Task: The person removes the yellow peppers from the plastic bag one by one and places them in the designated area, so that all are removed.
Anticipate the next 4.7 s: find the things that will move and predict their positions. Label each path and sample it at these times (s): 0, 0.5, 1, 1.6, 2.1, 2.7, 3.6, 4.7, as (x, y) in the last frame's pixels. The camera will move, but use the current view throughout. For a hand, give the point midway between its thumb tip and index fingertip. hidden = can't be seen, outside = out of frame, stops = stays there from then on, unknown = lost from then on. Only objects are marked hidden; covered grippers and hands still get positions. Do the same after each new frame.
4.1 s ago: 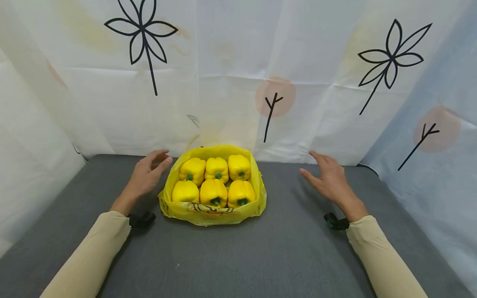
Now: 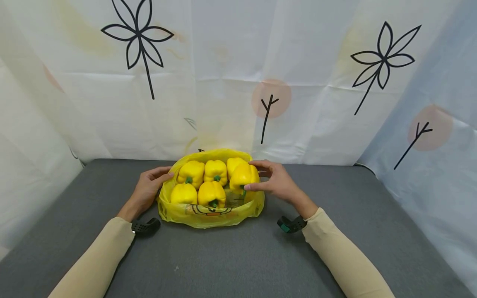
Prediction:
yellow bell pepper: (244, 179) (268, 163) (277, 168) stops
right hand: (246, 175) (270, 159) (280, 162) (281, 164) (282, 163) (281, 164) (281, 163) (280, 146)

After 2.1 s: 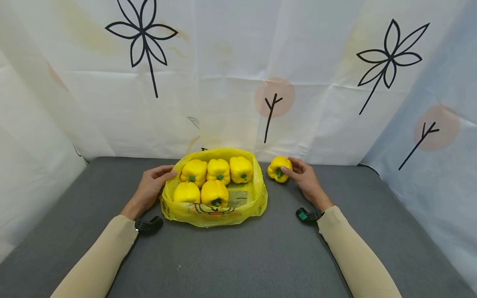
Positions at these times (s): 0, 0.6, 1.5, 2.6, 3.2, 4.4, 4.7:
right hand: (285, 163) (285, 163) (284, 163) (284, 146) (236, 160) (217, 189) (216, 191)

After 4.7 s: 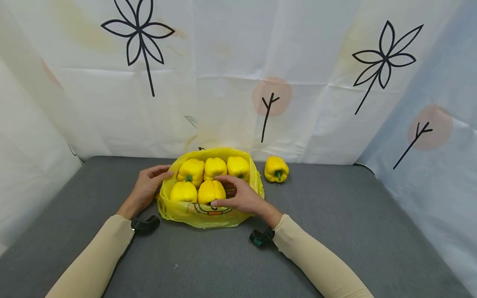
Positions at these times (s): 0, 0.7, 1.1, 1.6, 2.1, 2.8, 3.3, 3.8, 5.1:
yellow bell pepper: (212, 193) (212, 195) (212, 195) (217, 187) (234, 168) (263, 159) (285, 151) (303, 150) (302, 171)
right hand: (213, 190) (211, 193) (211, 193) (218, 182) (236, 163) (267, 155) (290, 146) (308, 144) (307, 165)

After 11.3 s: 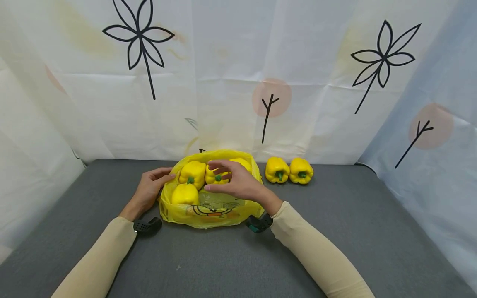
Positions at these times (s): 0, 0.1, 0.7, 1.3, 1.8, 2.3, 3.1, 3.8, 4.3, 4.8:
yellow bell pepper: (185, 195) (185, 195) (185, 195) (185, 195) (184, 196) (185, 196) (186, 198) (188, 196) (194, 188) (204, 179)
right hand: (205, 177) (204, 176) (193, 181) (186, 190) (184, 193) (183, 197) (185, 199) (187, 195) (196, 183) (207, 176)

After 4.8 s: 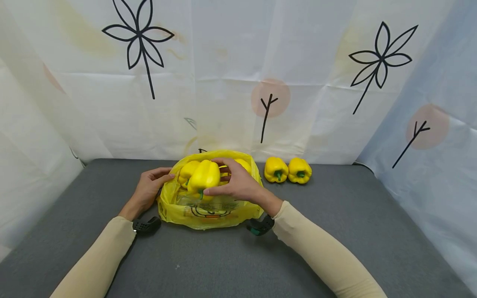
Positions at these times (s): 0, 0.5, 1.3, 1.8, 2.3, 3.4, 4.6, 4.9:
yellow bell pepper: (203, 179) (217, 173) (243, 166) (256, 163) (265, 163) (286, 159) (313, 153) (318, 152)
right hand: (206, 176) (221, 170) (246, 162) (258, 160) (268, 161) (290, 154) (319, 148) (324, 148)

